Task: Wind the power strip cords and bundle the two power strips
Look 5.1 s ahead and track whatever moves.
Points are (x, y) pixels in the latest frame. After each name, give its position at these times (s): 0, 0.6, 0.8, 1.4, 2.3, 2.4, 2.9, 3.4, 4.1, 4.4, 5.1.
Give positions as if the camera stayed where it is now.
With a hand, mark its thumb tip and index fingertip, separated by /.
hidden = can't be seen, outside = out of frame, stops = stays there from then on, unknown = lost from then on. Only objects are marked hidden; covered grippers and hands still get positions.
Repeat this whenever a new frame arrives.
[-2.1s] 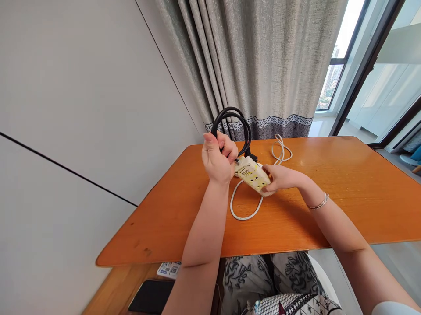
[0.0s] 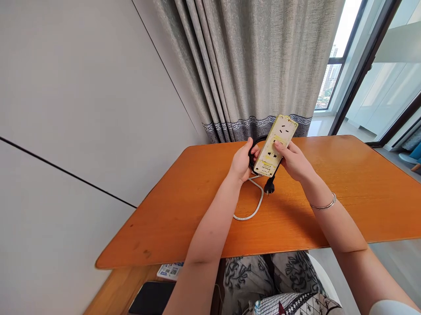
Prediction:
yellowed power strip with black cord: (275, 146) (302, 130) (300, 131) (293, 135) (284, 142) (284, 142) (286, 140) (280, 147) stops
left hand: (252, 129)/(251, 154) (277, 169)/(283, 163) (273, 172)/(276, 156) (267, 150)/(262, 150) (256, 159)/(258, 155) (255, 160)/(257, 155) (258, 145)/(258, 154) (260, 157)/(261, 157) (265, 163)/(264, 156) (266, 160)/(263, 152) (271, 158)/(262, 149)
right hand: (273, 140)/(269, 141) (308, 121)/(299, 119) (304, 123)/(294, 124) (298, 126)/(288, 130) (288, 134)/(279, 136) (288, 135)/(278, 137) (290, 134)/(280, 134) (283, 139)/(275, 142) (281, 140)/(272, 146) (282, 138)/(272, 145) (286, 138)/(274, 144)

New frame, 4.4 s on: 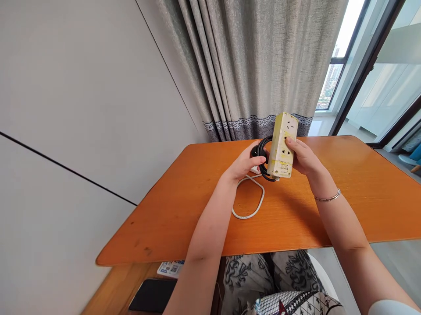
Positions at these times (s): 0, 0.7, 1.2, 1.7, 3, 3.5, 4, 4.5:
yellowed power strip with black cord: (282, 146) (283, 145) (285, 142) (288, 138) (339, 152) stops
left hand: (268, 158)/(264, 151) (273, 156)/(264, 148) (270, 151)/(263, 143) (270, 147)/(266, 140) (274, 159)/(274, 158) (274, 167)/(273, 164) (276, 169)/(274, 166) (275, 171)/(276, 168)
right hand: (285, 137)/(274, 143) (288, 137)/(276, 142) (290, 133)/(278, 139) (292, 129)/(280, 132) (343, 146)/(341, 149) (343, 149)/(342, 153) (340, 153)/(352, 154) (347, 157)/(350, 151)

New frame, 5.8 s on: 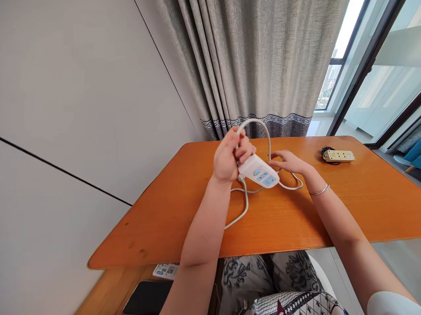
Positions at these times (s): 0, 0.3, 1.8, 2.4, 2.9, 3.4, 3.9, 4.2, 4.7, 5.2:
white power strip with blue sockets and white cord: (259, 171) (218, 149) (201, 175) (237, 167) (264, 187) (263, 193) (254, 184) (254, 185) (248, 167) (249, 177)
left hand: (237, 124)/(242, 138) (127, 126)/(149, 130) (22, 144)/(65, 140) (239, 130)/(238, 134) (271, 148)/(270, 154) (275, 147)/(275, 160) (209, 122)/(215, 139) (195, 122)/(203, 141) (191, 116)/(205, 139) (212, 115)/(217, 140)
right hand: (268, 160)/(267, 157) (279, 153)/(291, 159) (258, 184)/(258, 186) (275, 155)/(274, 156) (290, 141)/(283, 142) (286, 139)/(283, 138) (272, 153)/(270, 157) (277, 148)/(283, 155) (281, 152)/(276, 151) (321, 119)/(320, 126)

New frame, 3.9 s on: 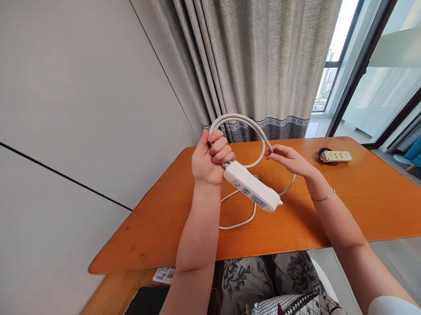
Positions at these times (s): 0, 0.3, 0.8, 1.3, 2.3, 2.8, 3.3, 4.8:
white power strip with blue sockets and white cord: (252, 186) (252, 187) (246, 169) (247, 180) (201, 169) (134, 154) (196, 188) (260, 261)
left hand: (207, 127)/(212, 143) (193, 128)/(200, 145) (189, 122)/(202, 144) (209, 120)/(214, 144) (78, 155)/(105, 161) (39, 146)/(35, 153) (115, 131)/(125, 147) (220, 186)/(233, 207)
right hand: (268, 155)/(266, 159) (274, 150)/(280, 157) (278, 154)/(273, 153) (314, 121)/(314, 128) (316, 180)/(315, 183) unknown

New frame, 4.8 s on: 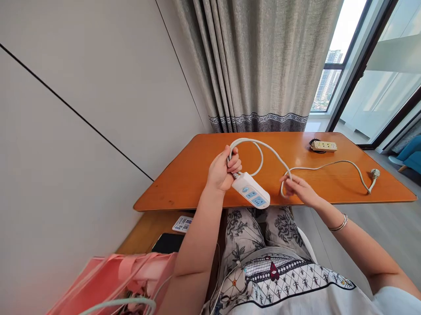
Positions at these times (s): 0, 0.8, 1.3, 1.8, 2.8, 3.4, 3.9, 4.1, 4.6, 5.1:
white power strip with blue sockets and white cord: (251, 191) (254, 189) (259, 199) (260, 231) (269, 238) (260, 215) (252, 195) (255, 196) (256, 202) (258, 209)
left hand: (229, 143)/(237, 152) (208, 150)/(218, 161) (260, 173)/(260, 182) (267, 189)/(266, 202) (263, 175)/(263, 196) (216, 161)/(224, 174) (197, 159)/(210, 170) (206, 156)/(219, 173) (244, 171)/(250, 184) (251, 165)/(251, 180)
right hand: (286, 179)/(280, 182) (287, 182)/(281, 172) (269, 201)/(257, 196) (269, 200)/(265, 180) (292, 175)/(282, 186) (295, 187)/(290, 187) (303, 189)/(299, 180) (294, 198)/(291, 193) (284, 189)/(284, 188) (280, 200)/(275, 196)

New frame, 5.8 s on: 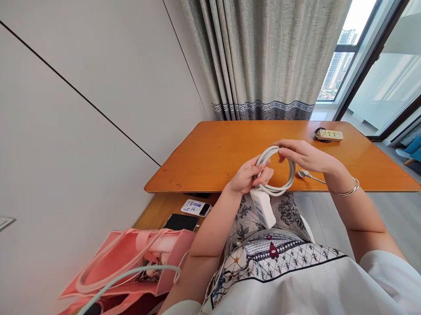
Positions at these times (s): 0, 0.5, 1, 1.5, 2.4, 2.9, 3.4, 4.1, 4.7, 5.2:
white power strip with blue sockets and white cord: (262, 207) (266, 208) (257, 186) (257, 171) (262, 201) (264, 200) (269, 176) (277, 151) (281, 159) (345, 155)
left hand: (266, 164)/(269, 167) (264, 154)/(264, 168) (199, 138)/(211, 148) (236, 146)/(241, 153) (265, 153)/(275, 163) (264, 146)/(261, 157) (243, 137)/(244, 148) (261, 145)/(256, 158) (267, 154)/(266, 153) (272, 168)/(271, 167)
right hand: (277, 150)/(271, 152) (275, 147)/(278, 156) (291, 163)/(285, 157) (295, 174)/(282, 161) (268, 150)/(273, 134) (281, 137)/(271, 147) (278, 174)/(267, 166) (288, 141)/(284, 136) (288, 154)/(289, 154) (355, 152)/(353, 154)

